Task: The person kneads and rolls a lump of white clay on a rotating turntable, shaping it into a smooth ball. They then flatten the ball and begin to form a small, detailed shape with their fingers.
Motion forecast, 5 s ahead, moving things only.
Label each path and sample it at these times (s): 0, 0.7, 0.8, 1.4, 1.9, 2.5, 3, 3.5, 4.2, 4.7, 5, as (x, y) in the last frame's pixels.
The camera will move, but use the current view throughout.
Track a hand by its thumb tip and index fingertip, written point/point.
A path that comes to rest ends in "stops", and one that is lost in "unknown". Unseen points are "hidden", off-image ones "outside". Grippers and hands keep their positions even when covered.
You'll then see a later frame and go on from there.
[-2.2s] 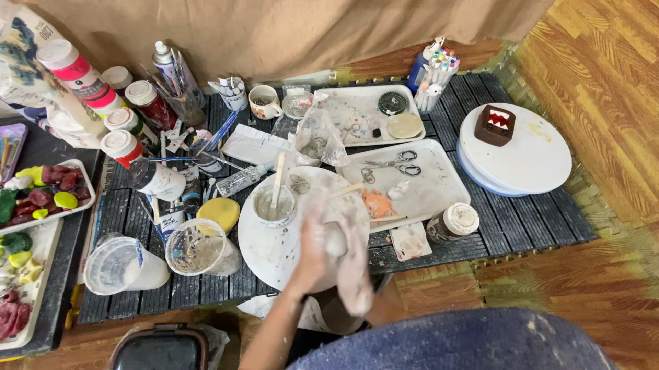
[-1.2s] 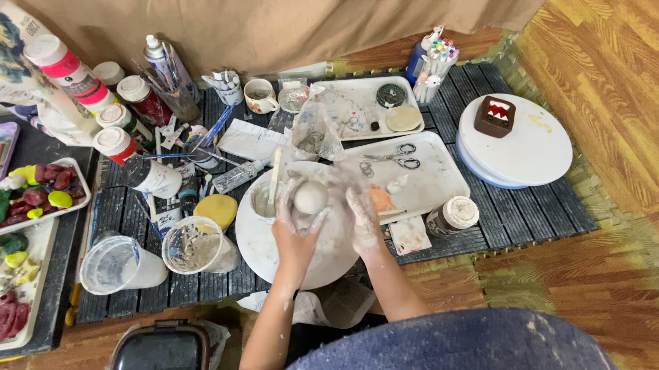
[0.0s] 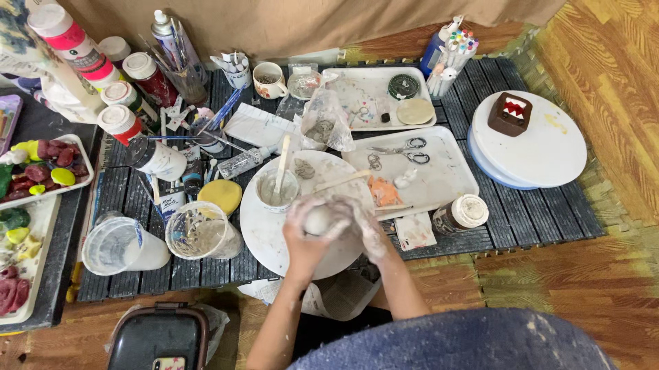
white-grey clay ball: (318, 220) (308, 232) (310, 229) (318, 229) (366, 208) (290, 216) (397, 212) (318, 220) (315, 232) (351, 237) (318, 231)
left hand: (347, 227)/(327, 203) (289, 216)/(310, 209) (286, 214)/(306, 205) (289, 213)/(317, 202) (263, 239)/(289, 214) (282, 216)/(291, 196) (300, 230)/(317, 216) (285, 230)/(308, 205) (292, 219)/(314, 218) (288, 251)/(304, 212) (294, 229)/(314, 214)
right hand: (357, 206)/(334, 197) (417, 205)/(382, 184) (417, 194)/(386, 185) (349, 231)/(336, 207) (377, 183)/(370, 183) (422, 194)/(403, 181) (424, 195)/(400, 201) (394, 209)/(370, 199) (400, 243)/(373, 220) (374, 201)/(356, 217) (375, 229)/(352, 212)

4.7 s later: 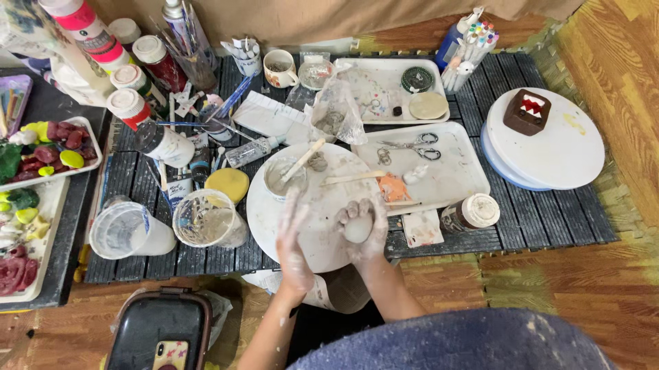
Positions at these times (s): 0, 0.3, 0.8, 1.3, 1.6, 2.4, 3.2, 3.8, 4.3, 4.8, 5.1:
white-grey clay ball: (357, 227) (324, 220) (326, 215) (325, 215) (325, 215) (328, 223) (331, 217) stops
left hand: (294, 240)/(311, 201) (299, 216)/(320, 202) (342, 237)/(324, 197) (327, 240)/(311, 203) (331, 245)/(317, 208) (319, 253)/(293, 210) (281, 198)/(279, 212) (275, 149)/(274, 133) (316, 182)/(302, 143) (281, 171)/(278, 165) (280, 167)/(271, 179)
right hand: (382, 192)/(363, 207) (383, 221)/(360, 203) (360, 204)/(355, 197) (319, 233)/(325, 196) (332, 220)/(333, 197) (315, 236)/(314, 208) (353, 143)/(358, 164) (284, 129)/(273, 117) (305, 169)/(291, 159) (292, 160)/(291, 159) (292, 163)/(292, 162)

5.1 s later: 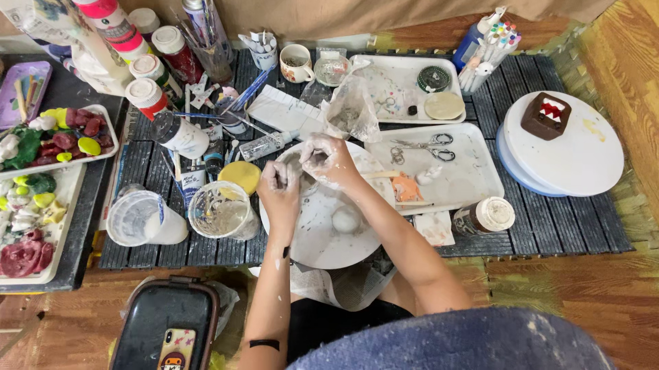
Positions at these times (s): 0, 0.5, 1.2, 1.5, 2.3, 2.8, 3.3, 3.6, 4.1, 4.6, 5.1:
left hand: (295, 166)/(285, 178) (291, 168)/(285, 167) (291, 166)/(285, 171) (297, 167)/(290, 165) (298, 167)/(292, 169) (308, 169)/(283, 144) (299, 168)/(297, 156) (301, 169)/(296, 158) (294, 169)/(288, 169) (293, 171)/(295, 160) (288, 178)/(291, 160)
right hand: (307, 163)/(307, 162) (309, 162)/(302, 164) (305, 154)/(295, 150) (301, 159)/(300, 152) (304, 158)/(297, 131) (313, 151)/(297, 141) (309, 159)/(303, 156) (316, 156)/(303, 144) (316, 158)/(308, 144) (320, 151)/(320, 142) (309, 159)/(304, 151)

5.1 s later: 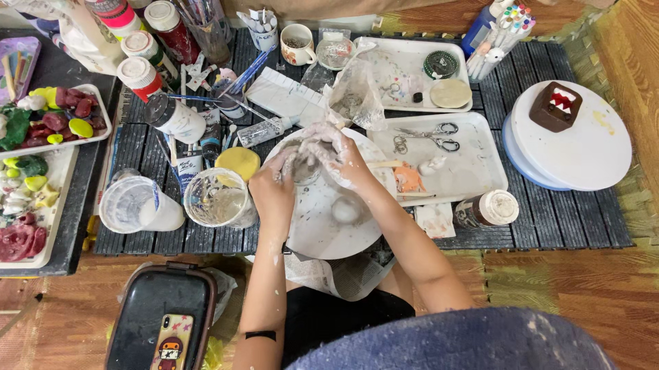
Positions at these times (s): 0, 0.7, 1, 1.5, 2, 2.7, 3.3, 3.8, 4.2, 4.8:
left hand: (289, 166)/(293, 147) (302, 173)/(285, 138) (308, 164)/(292, 146) (294, 167)/(295, 165) (296, 158)/(295, 150) (300, 169)/(295, 162) (269, 163)/(281, 165) (272, 157)/(285, 152) (285, 162)/(284, 152) (271, 162)/(276, 164)
right hand: (311, 146)/(306, 138) (300, 166)/(294, 146) (310, 148)/(301, 142) (323, 141)/(318, 142) (308, 156)/(306, 150) (316, 167)/(307, 158) (311, 154)/(305, 145) (301, 172)/(292, 161) (303, 164)/(297, 157) (301, 164)/(299, 156)

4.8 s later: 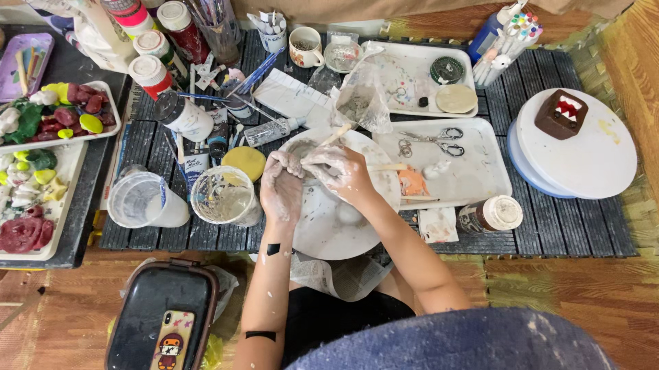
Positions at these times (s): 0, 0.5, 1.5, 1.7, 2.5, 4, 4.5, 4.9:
left hand: (278, 162)/(283, 164) (292, 167)/(301, 155) (274, 163)/(283, 172) (284, 165)/(292, 166) (295, 172)/(299, 165) (303, 175)/(306, 170) (302, 173)/(305, 169) (292, 190)/(296, 190)

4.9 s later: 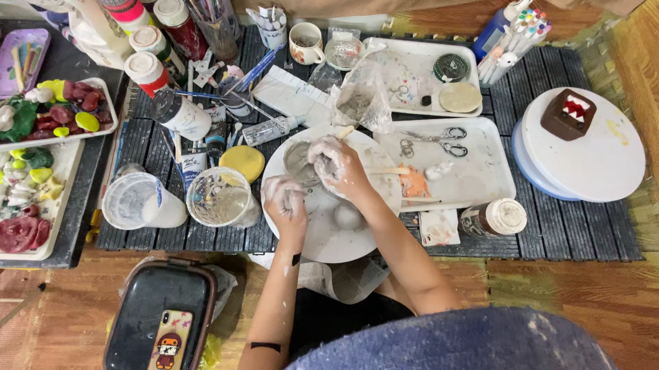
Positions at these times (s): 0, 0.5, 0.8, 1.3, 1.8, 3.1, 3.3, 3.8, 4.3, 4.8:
left hand: (295, 192)/(299, 192) (307, 188)/(303, 182) (315, 191)/(314, 175) (312, 187)/(310, 178) (298, 173)/(300, 164) (309, 158)/(302, 152) (307, 162)/(299, 157) (307, 164)/(300, 159) (318, 172)/(318, 156) (306, 164)/(305, 152)
right hand: (322, 162)/(316, 159) (311, 170)/(314, 163) (315, 169)/(323, 159) (315, 166)/(323, 159) (329, 156)/(325, 152) (342, 127)/(317, 95) (338, 133)/(313, 100) (350, 123)/(324, 101) (345, 123)/(325, 103) (347, 127)/(329, 108)

